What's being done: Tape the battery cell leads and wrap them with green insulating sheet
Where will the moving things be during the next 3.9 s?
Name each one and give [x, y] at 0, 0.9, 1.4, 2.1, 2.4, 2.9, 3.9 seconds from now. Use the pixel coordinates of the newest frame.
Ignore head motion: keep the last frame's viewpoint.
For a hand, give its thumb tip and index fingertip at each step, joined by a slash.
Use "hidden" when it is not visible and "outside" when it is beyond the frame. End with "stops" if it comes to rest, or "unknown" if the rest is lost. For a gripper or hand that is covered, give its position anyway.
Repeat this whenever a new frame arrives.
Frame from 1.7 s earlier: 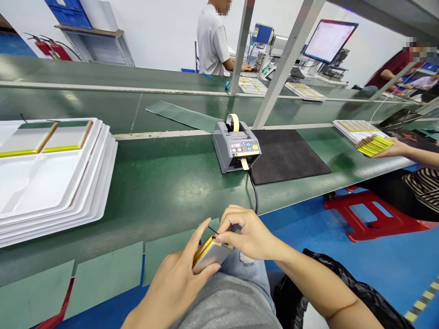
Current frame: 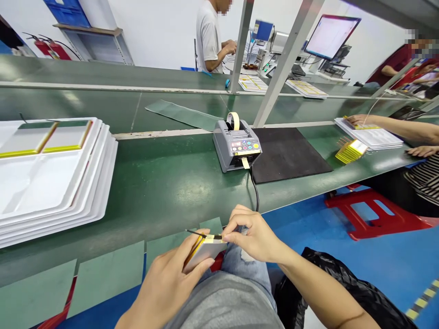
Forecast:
silver battery cell pack with yellow edges: [204, 255] [203, 265] [231, 287] [221, 273] [221, 273] [222, 275] [207, 276]
green insulating sheet: [212, 226] [212, 226] [212, 226] [212, 226] [215, 230] [213, 232] [210, 290]
strip of pale yellow tape: [209, 239] [207, 256] [222, 269] hidden hidden hidden hidden
strip of pale yellow tape: [224, 239] [223, 247] [241, 264] hidden hidden hidden hidden
left hand: [207, 257]/[206, 233] [204, 271]/[206, 250] [230, 282]/[232, 267] [218, 257]/[218, 249] [217, 257]/[219, 252] [213, 251]/[224, 261] [216, 275]/[217, 248]
right hand: [221, 235]/[225, 241] [222, 248]/[222, 242] [239, 277]/[238, 263] [228, 238]/[223, 240] [225, 240]/[223, 241] [221, 242]/[223, 243] [205, 260]/[221, 263]

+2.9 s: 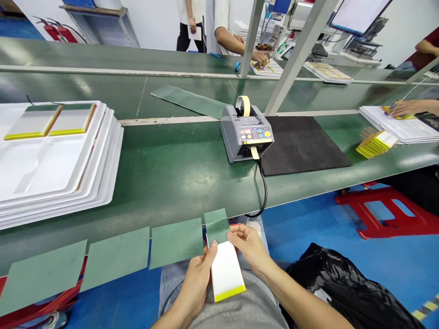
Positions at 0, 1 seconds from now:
silver battery cell pack with yellow edges: [226, 267] [210, 269]
left hand: [217, 242]/[228, 252] [219, 269]/[221, 241]
right hand: [226, 234]/[227, 235] [208, 254]/[225, 257]

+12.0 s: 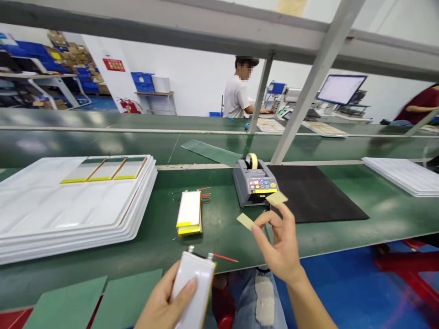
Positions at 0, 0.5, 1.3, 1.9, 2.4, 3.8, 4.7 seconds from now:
silver battery cell pack with yellow edges: [193, 291] [217, 328] [212, 324] [218, 300] [218, 302] [214, 327] [209, 295]
strip of pale yellow tape: [246, 221] [233, 278] [224, 269] [224, 280] [226, 283] [224, 279] [213, 271]
strip of pale yellow tape: [276, 198] [215, 230] [224, 220] [223, 230] [225, 227] [249, 288] [231, 268]
left hand: [198, 283]/[200, 264] [224, 320]/[230, 289] [218, 309]/[221, 280] [220, 308]/[216, 269] [216, 310]/[218, 276] [223, 307]/[224, 269] [211, 293]/[206, 266]
right hand: [257, 225]/[268, 201] [233, 280]/[218, 238] [232, 282]/[225, 225] [226, 283]/[224, 239] [230, 277]/[227, 236] [247, 299]/[254, 283] [230, 271]/[228, 269]

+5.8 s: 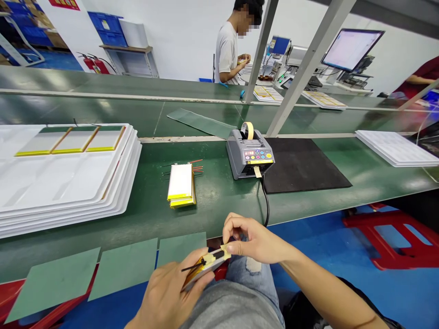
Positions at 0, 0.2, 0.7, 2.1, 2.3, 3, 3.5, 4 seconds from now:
silver battery cell pack with yellow edges: [205, 268] [201, 267] [178, 325] [194, 306] [193, 305] [189, 277] [198, 295] [188, 297]
green insulating sheet: [193, 242] [193, 242] [193, 242] [189, 258] [189, 257] [201, 270] [217, 299] [197, 274]
strip of pale yellow tape: [209, 259] [201, 252] [170, 295] hidden hidden hidden hidden hidden
strip of pale yellow tape: [226, 250] [223, 248] [194, 292] hidden hidden hidden hidden hidden
left hand: [207, 274]/[204, 251] [204, 268]/[197, 245] [178, 312]/[167, 294] [199, 274]/[197, 278] [196, 267]/[196, 290] [198, 281]/[196, 245] [202, 296]/[202, 252] [188, 260]/[205, 260]
right hand: [223, 252]/[226, 249] [222, 249]/[218, 245] [189, 328]/[193, 305] [201, 263]/[208, 274] [198, 262]/[209, 271] [221, 244]/[227, 244] [196, 283]/[212, 282] [231, 289]/[174, 251]

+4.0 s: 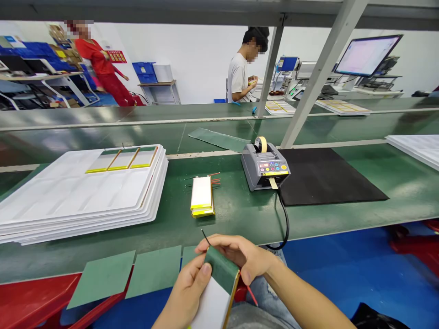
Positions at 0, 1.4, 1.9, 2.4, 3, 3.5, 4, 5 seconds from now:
silver battery cell pack with yellow edges: [214, 294] [73, 165] [71, 167] [79, 161] stops
silver battery cell pack with yellow edges: [202, 193] [202, 193] [202, 193] [202, 195] [185, 206] hidden hidden [229, 300]
green insulating sheet: [222, 270] [80, 154] [78, 157] [88, 152] stops
strip of pale yellow tape: [273, 183] [273, 183] [273, 183] [273, 183] [272, 181] [293, 177] [275, 176] [211, 225]
strip of pale yellow tape: hidden hidden hidden hidden hidden [274, 180] [254, 197] [243, 253]
left hand: [213, 261]/[226, 265] [73, 155]/[66, 152] [76, 163]/[68, 159] [201, 187]/[191, 174] [198, 197]/[188, 184] unknown

